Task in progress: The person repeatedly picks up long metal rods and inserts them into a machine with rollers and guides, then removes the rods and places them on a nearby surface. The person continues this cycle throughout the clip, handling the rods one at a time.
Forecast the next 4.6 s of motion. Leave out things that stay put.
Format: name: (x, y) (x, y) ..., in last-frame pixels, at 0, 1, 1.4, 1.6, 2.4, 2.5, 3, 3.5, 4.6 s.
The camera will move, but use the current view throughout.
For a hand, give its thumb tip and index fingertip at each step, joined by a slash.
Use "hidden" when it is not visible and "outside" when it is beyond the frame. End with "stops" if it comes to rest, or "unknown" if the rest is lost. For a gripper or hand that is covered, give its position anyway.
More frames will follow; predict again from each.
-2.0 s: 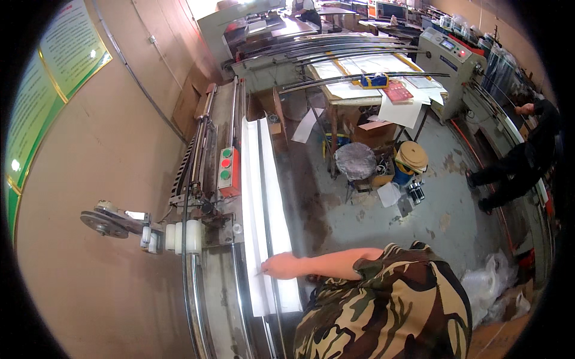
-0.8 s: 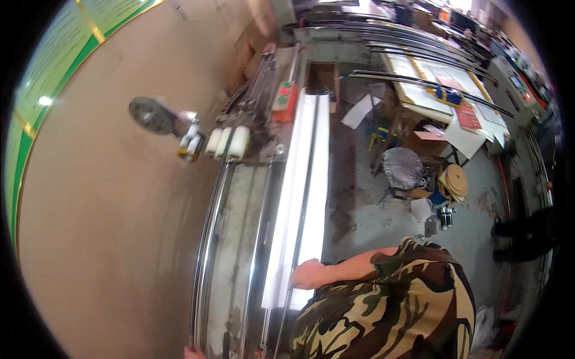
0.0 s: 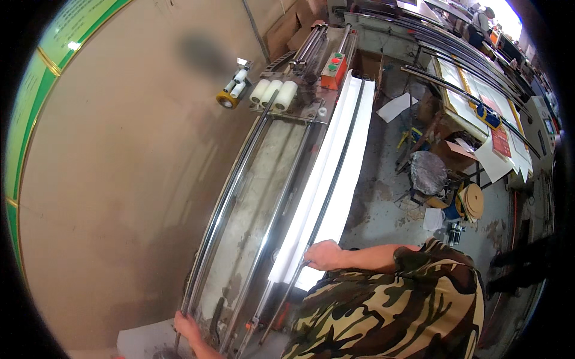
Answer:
small metal utility knife: (305, 261) (313, 250) (309, 252) (305, 252) (319, 222) (319, 225) (328, 212) (330, 195) (287, 153)
left hand: (188, 315)/(183, 316) (182, 315)/(177, 314) (176, 322)/(172, 321) (172, 325)/(167, 324) (147, 319)/(140, 317) (146, 317)/(140, 315) (156, 297)/(148, 295) (163, 268)/(155, 264) (193, 199)/(194, 212)
right hand: (308, 263)/(309, 260) (312, 252)/(316, 249) (308, 255)/(310, 252) (306, 256)/(309, 252) (310, 228)/(314, 227) (311, 230)/(315, 228) (321, 219)/(326, 217) (325, 202)/(329, 199) (291, 153)/(287, 156)

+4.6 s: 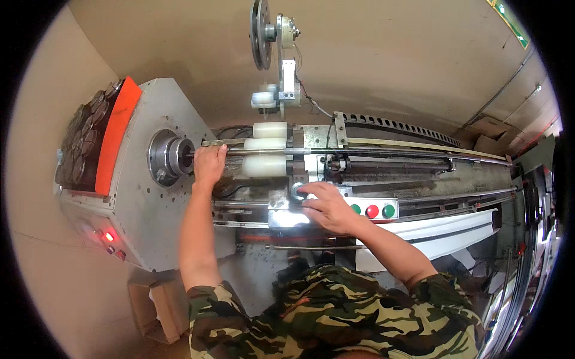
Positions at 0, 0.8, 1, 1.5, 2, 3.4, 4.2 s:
small metal utility knife: (305, 207) (304, 219) (304, 224) (317, 235) (279, 217) (373, 264) hidden
left hand: (223, 146)/(220, 152) (223, 153)/(218, 148) (234, 172)/(227, 164) (267, 198)/(262, 192) (238, 221)/(237, 217) (310, 191)/(294, 183) (296, 159)/(300, 163)
right hand: (306, 212)/(304, 208) (306, 228)/(304, 224) (309, 232)/(307, 227) (321, 239)/(320, 238) (288, 225)/(293, 221) (369, 269)/(368, 262) (288, 225)/(293, 216)

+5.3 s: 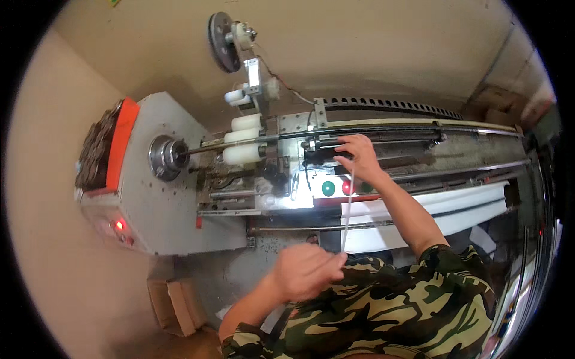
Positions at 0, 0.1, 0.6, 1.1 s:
strip of clear tape: (349, 206) (361, 219) (381, 249) hidden
left hand: (341, 273)/(343, 256) (356, 299)/(357, 282) (355, 354)/(348, 332) (297, 281)/(300, 278)
right hand: (339, 159)/(340, 148) (348, 158)/(350, 152) (366, 162)/(367, 141) (262, 185)/(263, 177)

